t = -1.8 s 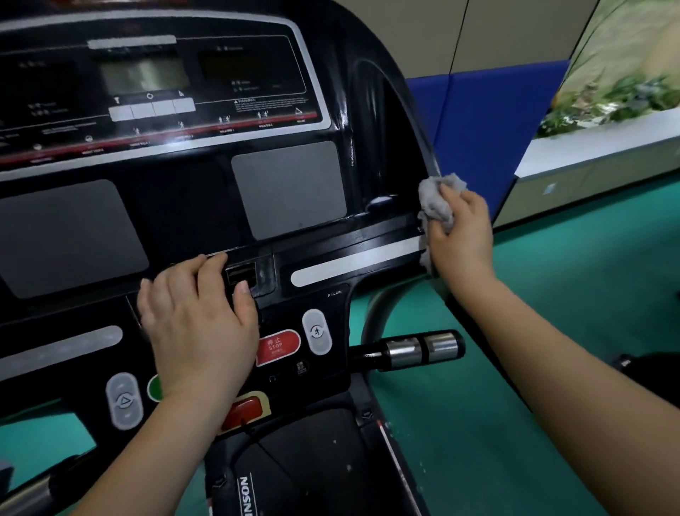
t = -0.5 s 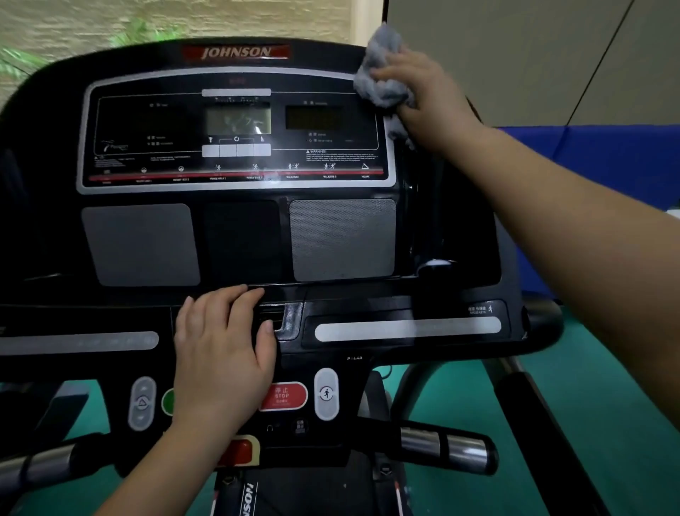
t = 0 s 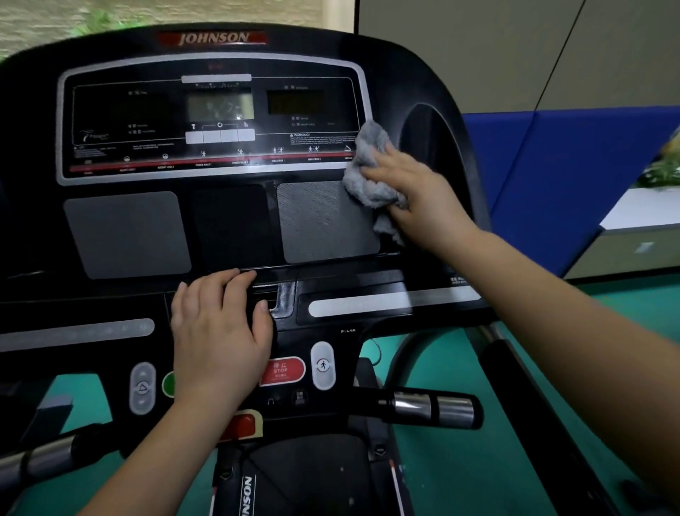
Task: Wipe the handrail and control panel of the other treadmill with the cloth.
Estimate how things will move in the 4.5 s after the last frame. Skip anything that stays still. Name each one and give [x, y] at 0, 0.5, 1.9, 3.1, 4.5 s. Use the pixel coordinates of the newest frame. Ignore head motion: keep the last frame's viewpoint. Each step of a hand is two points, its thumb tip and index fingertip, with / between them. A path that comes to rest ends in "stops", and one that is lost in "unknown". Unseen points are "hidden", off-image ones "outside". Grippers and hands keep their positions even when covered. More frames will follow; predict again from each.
gray cleaning cloth: [370, 176] [417, 163] [417, 104] [417, 234] [410, 230]
right hand: [398, 198]/[370, 167] [413, 179]/[413, 153] [437, 123]/[423, 108] [431, 237]/[428, 239] [417, 238]/[410, 229]

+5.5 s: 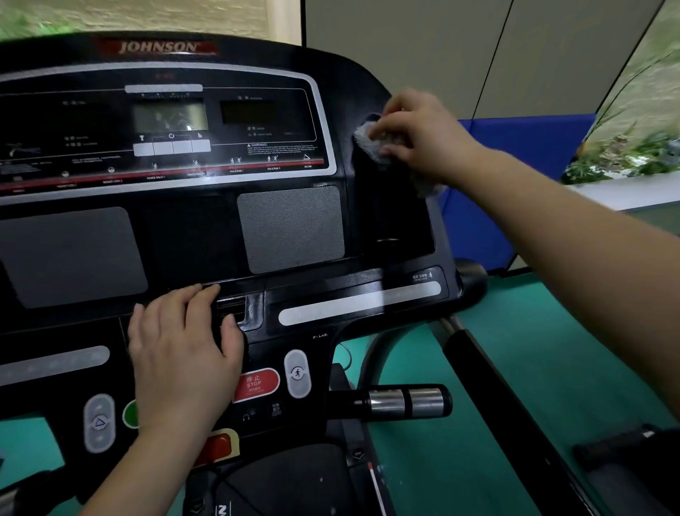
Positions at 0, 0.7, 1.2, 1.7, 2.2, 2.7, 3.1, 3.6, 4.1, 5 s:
gray cleaning cloth: [377, 143] [428, 261] [323, 275] [440, 324] [344, 398] [342, 401] [377, 397] [341, 398] [339, 402] [433, 400]
right hand: [382, 152]/[376, 139] [405, 240]/[395, 235] [337, 310]/[315, 280] [444, 309]/[434, 296] [351, 417]/[345, 379] [344, 422]/[340, 385] [391, 399]/[379, 376] [321, 446]/[341, 380] [347, 402]/[341, 384] [458, 390]/[447, 380]

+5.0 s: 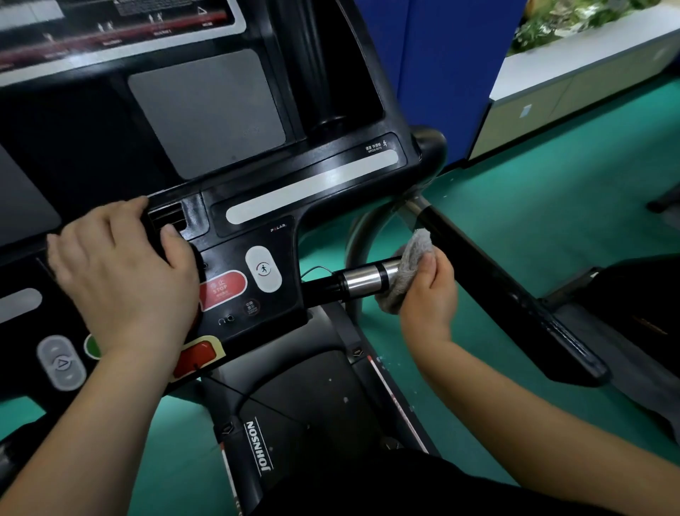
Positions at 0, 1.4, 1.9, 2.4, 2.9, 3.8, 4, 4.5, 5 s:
gray cleaning cloth: [407, 269] [323, 315] [334, 324] [311, 282] [314, 287] [471, 284] [491, 313] [506, 269] [511, 275]
left hand: [161, 228]/[136, 203] [163, 231]/[131, 203] [164, 230]/[133, 203] [166, 234]/[132, 203] [167, 233]/[134, 201] [493, 319]/[481, 284] [497, 315]/[498, 282] [506, 286]/[501, 267] [501, 280]/[513, 273]
right hand: [429, 252]/[418, 249] [327, 318]/[322, 307] [339, 319]/[336, 310] [322, 282]/[320, 281] [337, 298]/[320, 283] [462, 306]/[461, 281] [499, 344]/[488, 301] [580, 381]/[602, 362] [579, 383]/[598, 365]

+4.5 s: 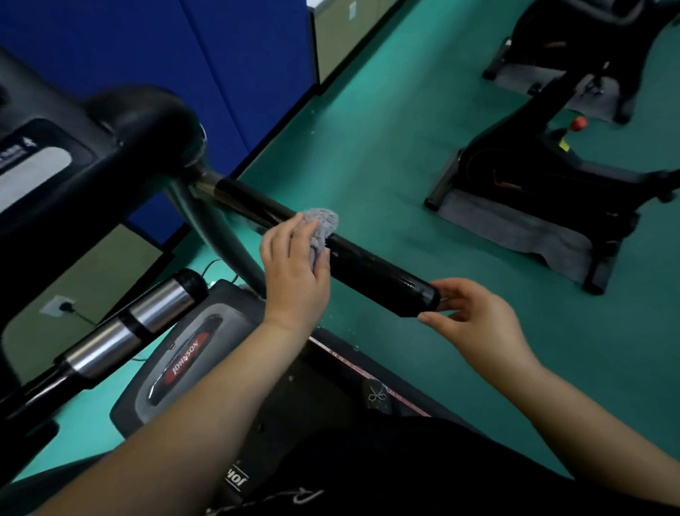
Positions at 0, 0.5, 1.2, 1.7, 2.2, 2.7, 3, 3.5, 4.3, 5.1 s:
gray cleaning cloth: [319, 227] [328, 230] [266, 198] [308, 243] [315, 263] [343, 281] [393, 308] [273, 234] [338, 284] [497, 266]
left hand: [323, 247]/[315, 225] [320, 240]/[330, 227] [266, 213]/[267, 193] [316, 250]/[289, 229] [316, 263]/[286, 242] [356, 283]/[317, 269] [404, 319]/[374, 297] [288, 251]/[266, 233] [333, 285]/[329, 268] [530, 279]/[499, 255]
right hand: [417, 317]/[426, 291] [417, 318]/[426, 294] [416, 319]/[426, 295] [416, 322]/[430, 298] [417, 321]/[432, 299] [422, 299]/[437, 297] [423, 305]/[438, 291] [431, 314]/[441, 293] [428, 310]/[442, 293] [502, 231]/[477, 263]

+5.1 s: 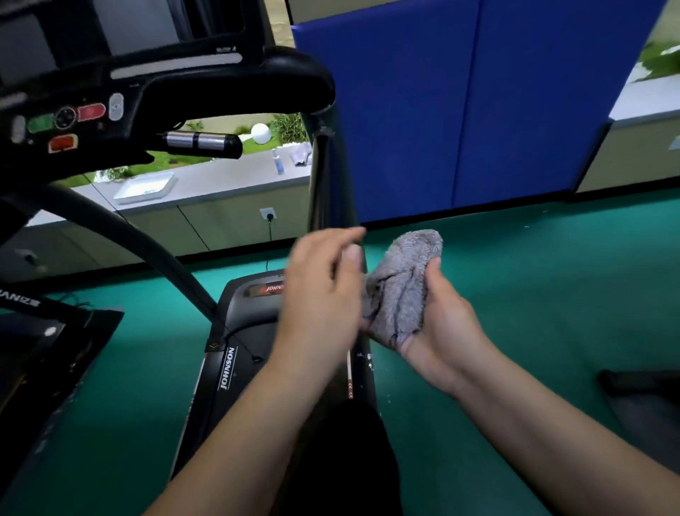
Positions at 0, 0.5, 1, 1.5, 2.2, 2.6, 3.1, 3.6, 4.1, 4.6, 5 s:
gray cleaning cloth: [402, 287] [341, 250] [339, 193] [335, 161] [339, 246] [356, 272] [319, 183] [326, 138] [345, 253] [356, 281] [421, 322]
left hand: [349, 249]/[357, 222] [316, 229]/[311, 214] [320, 221]/[311, 216] [325, 217]/[317, 214] [324, 219]/[316, 214] [318, 222]/[313, 219] [316, 222]/[312, 218] [317, 223]/[312, 216] [316, 224]/[314, 217] [317, 217]/[310, 216] [308, 290]/[303, 283]
right hand: [432, 257]/[380, 262] [350, 248]/[344, 230] [342, 198]/[340, 184] [334, 161]/[326, 164] [336, 220]/[322, 243] [348, 255]/[340, 258] [322, 182]/[311, 173] [334, 142]/[331, 139] [342, 236]/[326, 248] [354, 254]/[332, 274] [411, 295]/[403, 294]

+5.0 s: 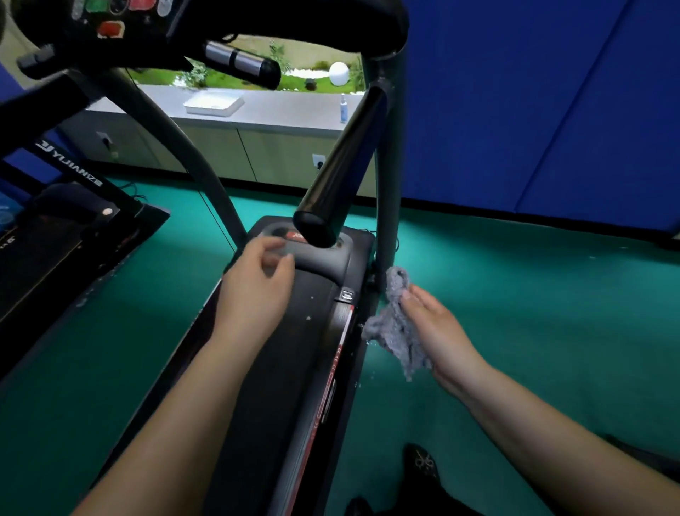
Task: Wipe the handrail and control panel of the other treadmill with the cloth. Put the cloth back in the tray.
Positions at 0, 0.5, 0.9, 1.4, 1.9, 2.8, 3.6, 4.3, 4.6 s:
gray cleaning cloth: [397, 325] [416, 439] outside outside hidden hidden outside outside outside
left hand: [289, 251]/[288, 243] [298, 478]/[292, 457] outside unknown
right hand: [399, 293]/[390, 289] [398, 418]/[389, 401] outside outside unknown

